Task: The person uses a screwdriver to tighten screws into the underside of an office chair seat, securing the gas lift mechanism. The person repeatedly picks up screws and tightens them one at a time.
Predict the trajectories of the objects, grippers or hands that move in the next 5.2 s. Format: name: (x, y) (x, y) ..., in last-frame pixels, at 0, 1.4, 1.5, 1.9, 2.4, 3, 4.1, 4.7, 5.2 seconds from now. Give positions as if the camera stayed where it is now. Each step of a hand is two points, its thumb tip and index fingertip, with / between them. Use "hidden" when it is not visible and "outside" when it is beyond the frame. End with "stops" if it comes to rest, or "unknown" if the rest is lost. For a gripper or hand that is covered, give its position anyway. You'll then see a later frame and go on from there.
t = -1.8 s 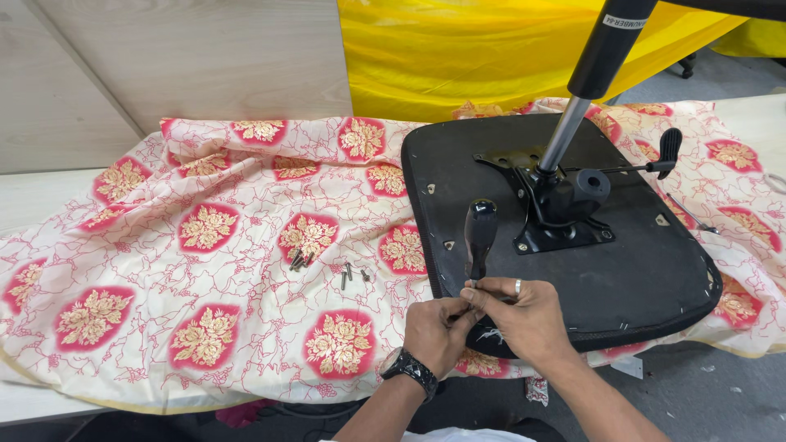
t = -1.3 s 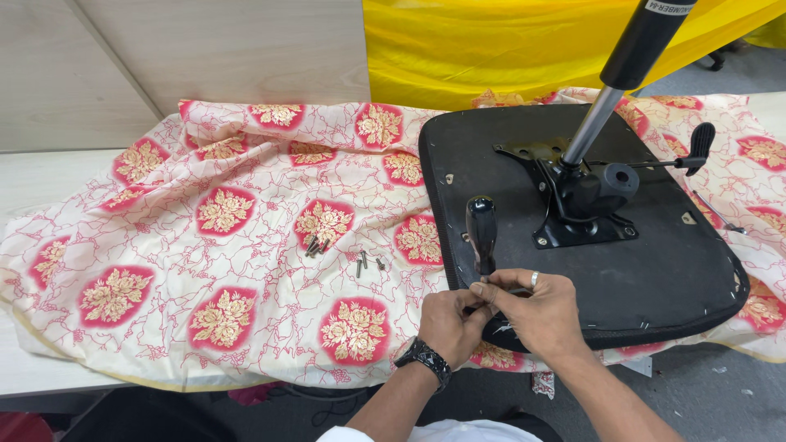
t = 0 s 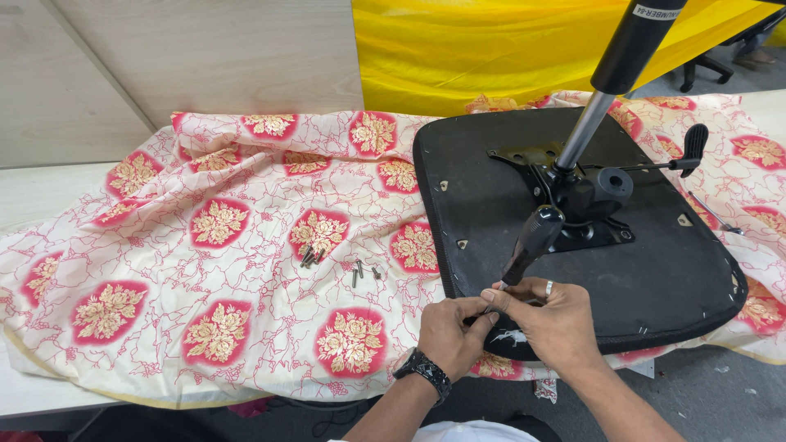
black-handled screwdriver: (521, 262) (511, 266) (509, 266) (504, 269) (496, 268) (509, 266) (522, 263) (515, 263) (502, 267)
right hand: (491, 294)/(498, 295) (492, 300)/(489, 293) (491, 300)/(489, 294) (489, 303)/(491, 297) (488, 303)/(484, 295) (488, 299)/(490, 299) (503, 281)/(502, 258) (500, 286)/(500, 267) (482, 291)/(491, 272)

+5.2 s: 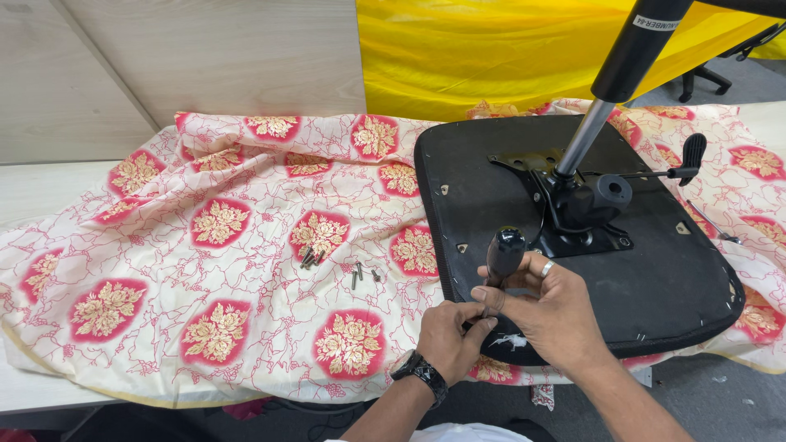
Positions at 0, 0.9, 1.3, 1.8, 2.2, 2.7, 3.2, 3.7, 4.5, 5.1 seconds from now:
black-handled screwdriver: (500, 270) (504, 274) (508, 271) (515, 268) (515, 272) (509, 271) (508, 270) (523, 267) (511, 271) (505, 266)
right hand: (481, 293)/(489, 274) (484, 295)/(484, 277) (488, 294)/(492, 276) (497, 288)/(494, 271) (489, 291)/(496, 276) (485, 289)/(494, 269) (483, 288)/(496, 274) (501, 283)/(501, 267) (475, 284)/(498, 282) (482, 285)/(491, 277)

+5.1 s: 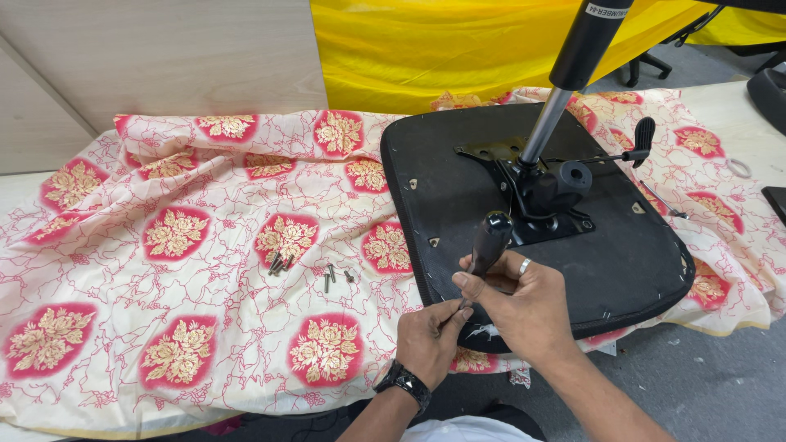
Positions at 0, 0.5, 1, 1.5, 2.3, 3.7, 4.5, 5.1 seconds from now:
right hand: (461, 279)/(469, 270) (462, 277)/(463, 263) (463, 275)/(464, 255) (455, 283)/(462, 259) (444, 284)/(472, 277) (458, 275)/(478, 264) (464, 284)/(469, 274) (478, 274)/(484, 234)

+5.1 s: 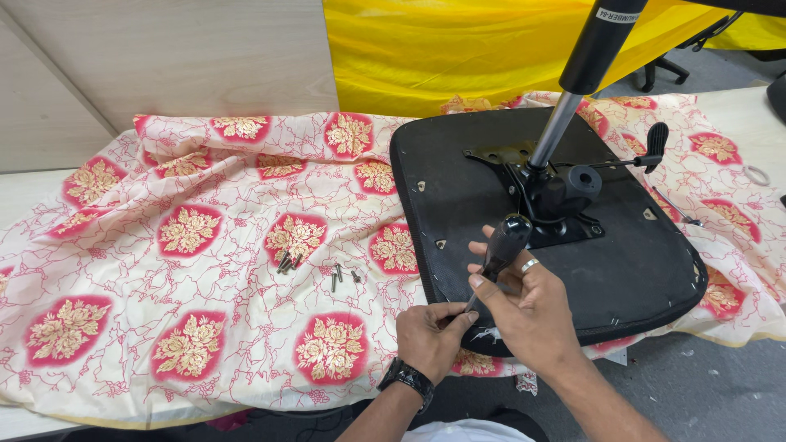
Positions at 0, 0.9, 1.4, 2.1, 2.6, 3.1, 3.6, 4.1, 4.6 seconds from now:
black-handled screwdriver: (494, 264) (476, 258) (494, 253) (487, 251) (486, 255) (482, 255) stops
right hand: (476, 275)/(483, 236) (459, 274)/(478, 245) (476, 264)/(500, 227) (478, 253)/(494, 200) (477, 250)/(502, 205) (470, 245)/(497, 216) (462, 246)/(486, 221) (461, 245)/(488, 224) (455, 245)/(487, 221)

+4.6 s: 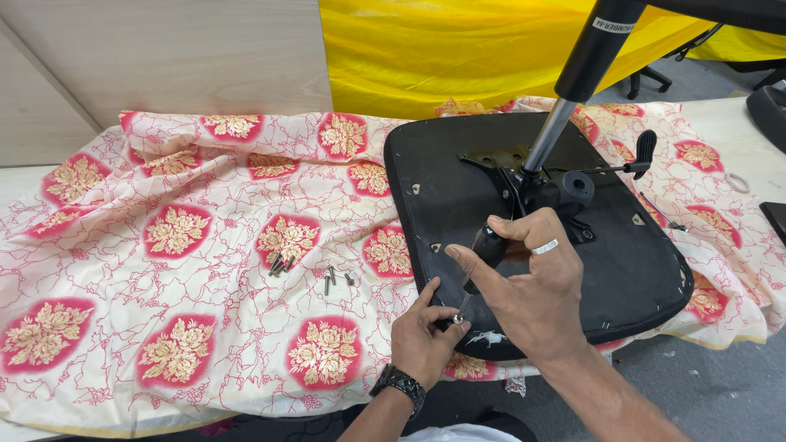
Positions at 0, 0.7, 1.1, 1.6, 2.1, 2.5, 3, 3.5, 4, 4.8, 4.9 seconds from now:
black-handled screwdriver: (481, 265) (480, 260) (483, 264) (472, 263) (478, 263) (484, 262) (543, 241) (502, 268) (496, 267) (487, 270) (485, 271)
right hand: (457, 252)/(490, 228) (471, 248)/(492, 219) (464, 250)/(498, 228) (463, 258)/(479, 221) (477, 250)/(488, 220) (482, 249)/(500, 220) (564, 219)/(592, 193) (519, 248)/(538, 219) (512, 249)/(531, 218) (496, 259)/(509, 225) (495, 260)/(508, 228)

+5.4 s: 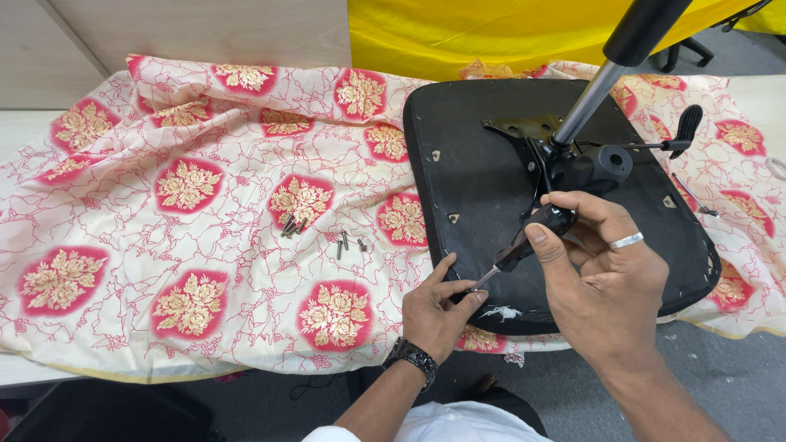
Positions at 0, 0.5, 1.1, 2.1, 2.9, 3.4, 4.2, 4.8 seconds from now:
right hand: (535, 231)/(552, 199) (540, 228)/(555, 195) (540, 228)/(559, 193) (507, 231)/(519, 193) (511, 234)/(528, 197) (512, 237)/(527, 185) (497, 243)/(527, 206) (511, 228)/(545, 199)

